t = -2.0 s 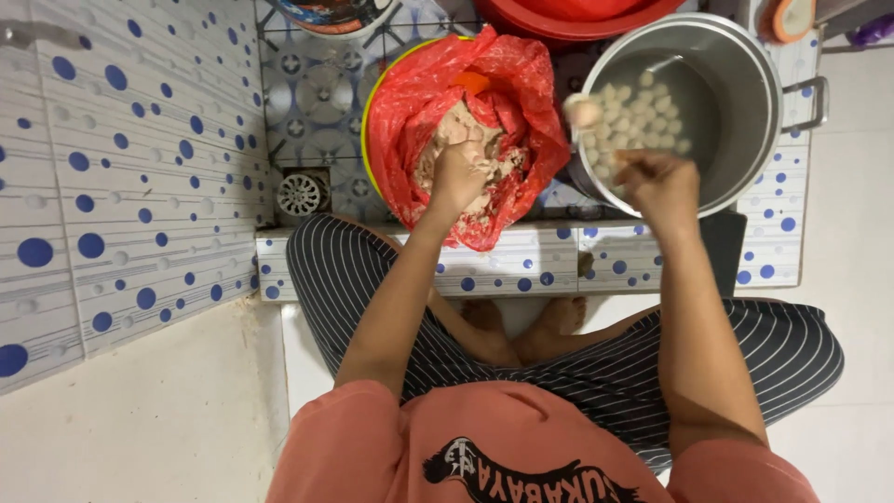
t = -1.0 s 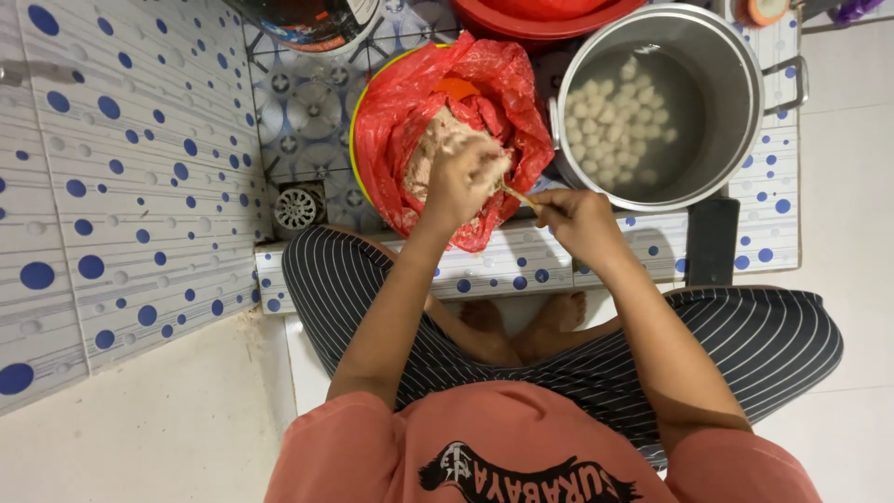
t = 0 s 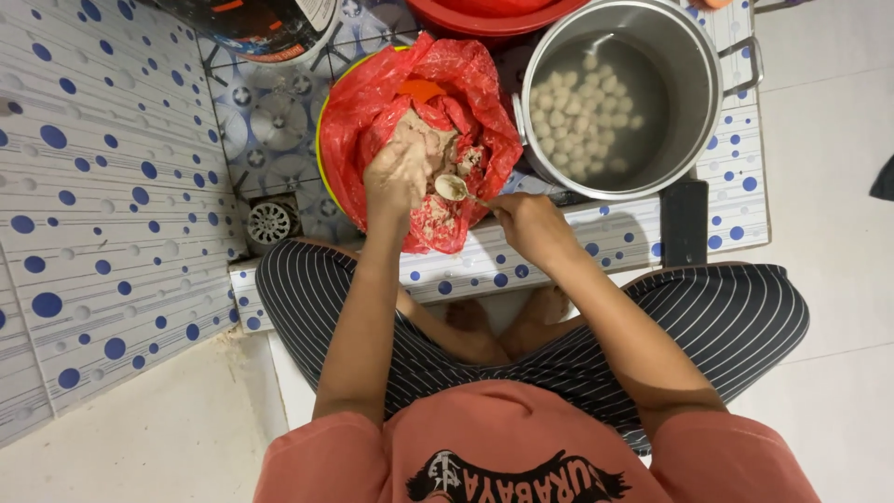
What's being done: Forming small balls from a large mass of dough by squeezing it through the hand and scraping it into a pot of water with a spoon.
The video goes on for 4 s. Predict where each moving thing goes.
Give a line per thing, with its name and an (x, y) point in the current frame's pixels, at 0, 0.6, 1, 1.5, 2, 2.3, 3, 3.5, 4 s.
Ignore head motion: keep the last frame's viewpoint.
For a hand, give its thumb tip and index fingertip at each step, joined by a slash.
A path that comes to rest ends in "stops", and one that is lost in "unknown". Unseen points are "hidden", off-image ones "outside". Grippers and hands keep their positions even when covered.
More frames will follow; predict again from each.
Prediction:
metal spoon: (469, 197) (472, 191) (471, 190) (479, 183) (485, 181) (484, 177) (495, 183) (484, 144) (460, 185)
left hand: (413, 148)/(405, 145) (408, 145)/(415, 143) (450, 162)/(425, 142) (438, 160)/(436, 143) (466, 173)/(458, 172) (444, 161)/(453, 160) (470, 182)/(455, 172) (474, 183)/(457, 167) (467, 178)/(461, 174)
right hand: (497, 211)/(486, 205) (504, 208)/(492, 202) (498, 207)/(488, 200) (511, 201)/(497, 191) (514, 196)/(499, 187) (518, 195)/(503, 186) (514, 195)/(503, 186) (532, 184)/(515, 170) (493, 206)/(478, 200)

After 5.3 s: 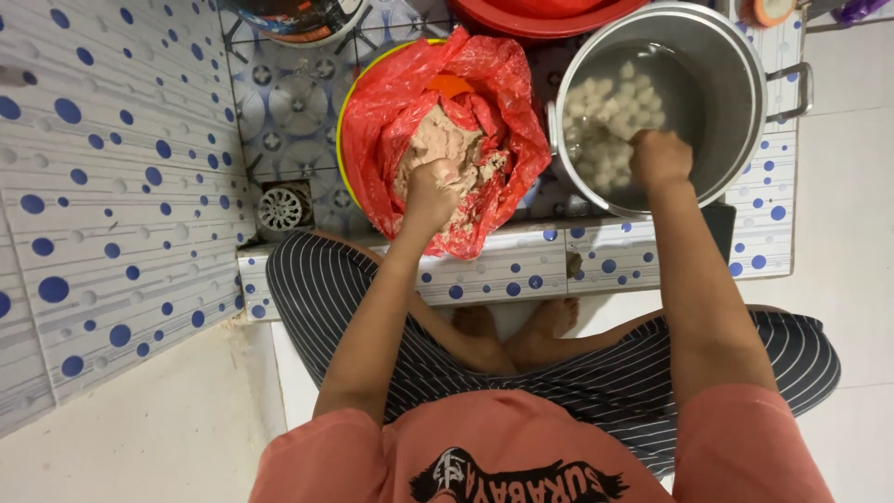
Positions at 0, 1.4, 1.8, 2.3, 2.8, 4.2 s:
metal spoon: (615, 136) (647, 145) (485, 239) (523, 228) (573, 166) (542, 188)
left hand: (460, 191)/(459, 187) (434, 193)/(424, 177) (440, 170)/(435, 176) (447, 166)/(440, 157) (429, 152)/(457, 166) (464, 170)/(462, 166)
right hand: (645, 155)/(632, 146) (666, 178)/(668, 172) (518, 254)/(506, 247) (556, 244)/(548, 235) (608, 193)/(600, 180) (578, 217)/(570, 204)

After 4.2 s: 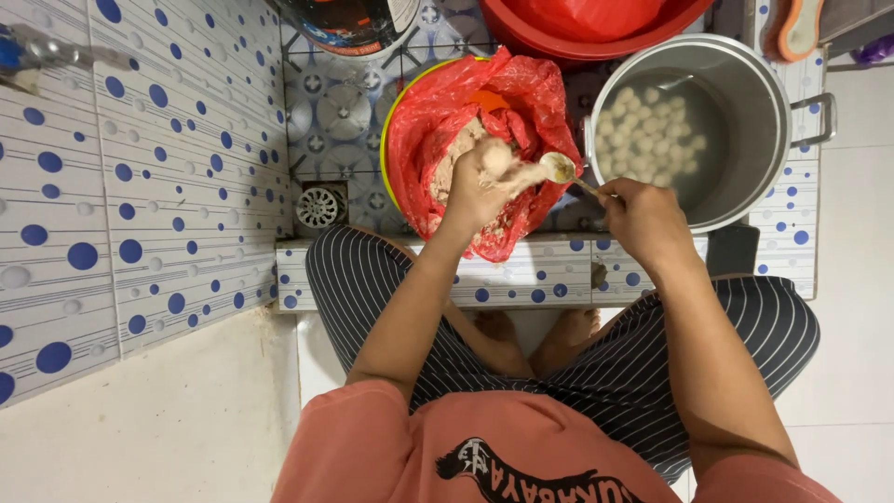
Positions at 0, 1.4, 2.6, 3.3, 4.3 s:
metal spoon: (576, 180) (550, 153) (643, 160) (520, 212) (503, 214)
left hand: (505, 157)/(502, 154) (538, 184)/(526, 160) (490, 176)/(492, 174) (492, 145)/(480, 156) (455, 157)/(467, 159)
right hand: (609, 207)/(601, 197) (590, 191)/(581, 178) (661, 180)/(653, 173) (536, 235)/(531, 227) (532, 233)/(519, 225)

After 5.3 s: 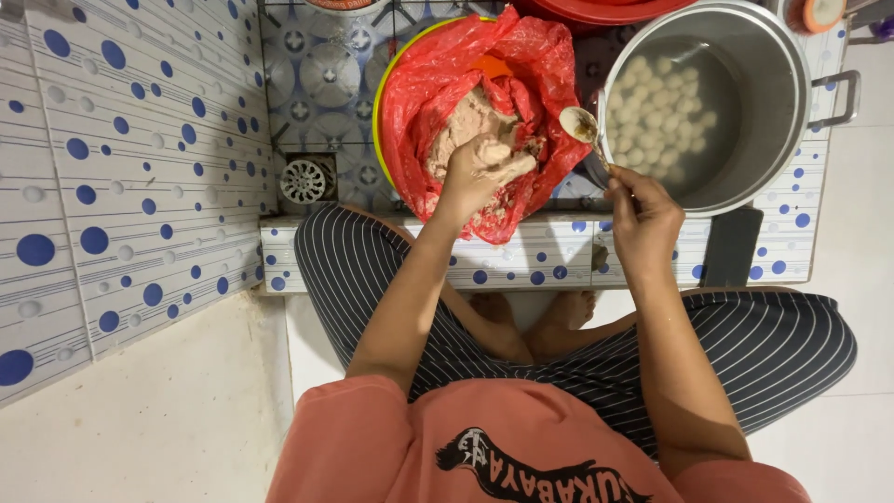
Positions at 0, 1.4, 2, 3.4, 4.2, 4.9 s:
metal spoon: (594, 145) (588, 144) (589, 144) (520, 169) (667, 120) (730, 122)
left hand: (491, 140)/(496, 148) (512, 159)/(501, 150) (521, 160)/(514, 148) (517, 168)/(511, 169) (483, 148)/(477, 149) (482, 130)/(490, 95)
right hand: (617, 180)/(612, 167) (613, 181)/(609, 168) (613, 181)/(611, 168) (544, 196)/(535, 187) (679, 144)/(677, 134) (767, 161)/(759, 145)

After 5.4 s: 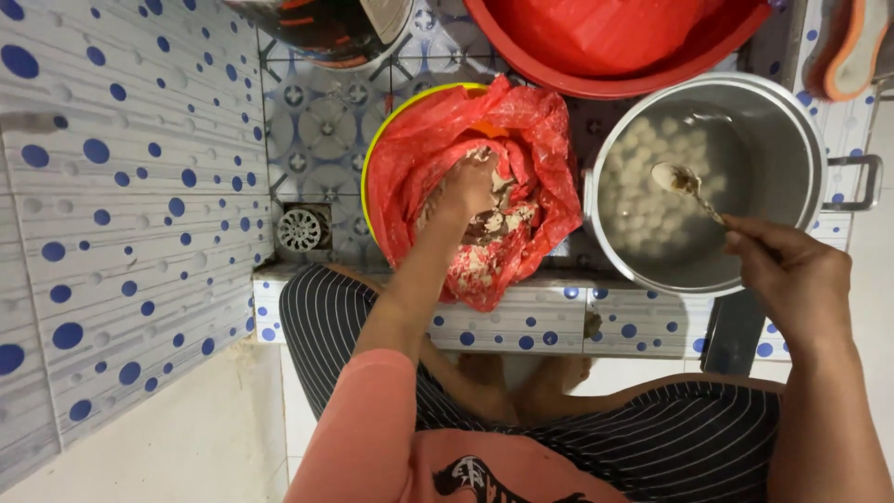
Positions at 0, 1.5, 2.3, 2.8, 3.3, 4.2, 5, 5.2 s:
metal spoon: (693, 193) (647, 211) (727, 166) (713, 166) (702, 164) (700, 164) (693, 166) (680, 171)
large mass of beige dough: (468, 190) (448, 212) (474, 227) (479, 228) (472, 242) (475, 234) stops
left hand: (482, 194)/(495, 152) (447, 214)/(446, 204) (501, 225)/(497, 219) (511, 252)/(491, 209) (505, 260)/(494, 240) (491, 235)/(473, 229) (490, 245)/(463, 254) (474, 252)/(481, 238)
right hand: (735, 243)/(733, 221) (677, 247)/(674, 233) (743, 215)/(737, 200) (729, 211)/(724, 199) (722, 209)/(715, 199) (717, 211)/(713, 199) (712, 211)/(708, 201) (700, 217)/(695, 206)

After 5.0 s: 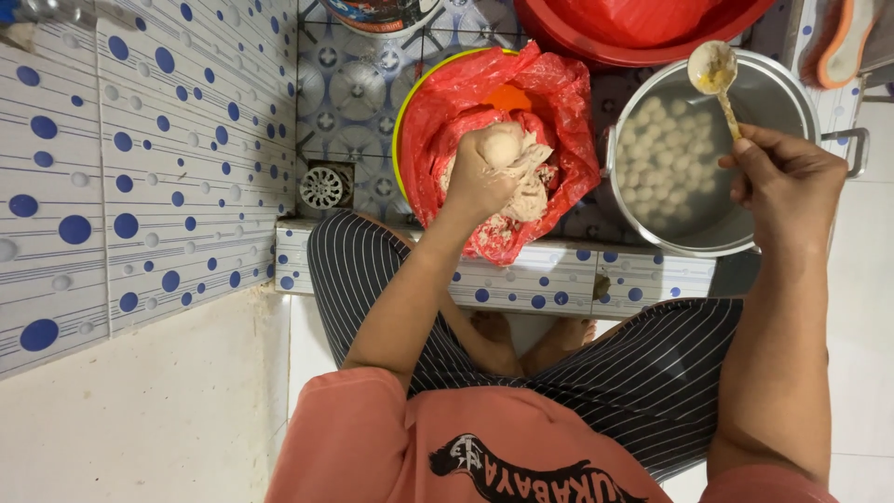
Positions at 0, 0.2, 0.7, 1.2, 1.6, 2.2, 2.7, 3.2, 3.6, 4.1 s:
metal spoon: (722, 96) (712, 99) (594, 142) (560, 167) (565, 167) (667, 166) (561, 197) (547, 216) (580, 187) (599, 163)
large mass of beige dough: (513, 170) (511, 165) (520, 178) (512, 180) (492, 173) (498, 170) (509, 164) (504, 166) (499, 161) (509, 161)
small dough ball: (500, 147) (512, 142) (534, 153) (524, 146) (547, 150) hidden hidden hidden hidden hidden
left hand: (538, 158)/(514, 162) (522, 165)/(535, 143) (580, 175)/(567, 157) (549, 160)/(547, 159) (536, 173)/(536, 164) (527, 168)/(523, 166) (509, 114)/(509, 128) (521, 145)/(513, 130) (523, 150)/(505, 149) (529, 145)/(531, 136)
right hand: (738, 137)/(734, 130) (728, 140)/(723, 132) (652, 195)/(626, 169) (592, 197)/(582, 184) (601, 199)/(595, 187) (683, 186)/(677, 179) (589, 217)/(579, 206) (580, 237)/(569, 226) (604, 216)/(595, 206) (631, 189)/(619, 181)

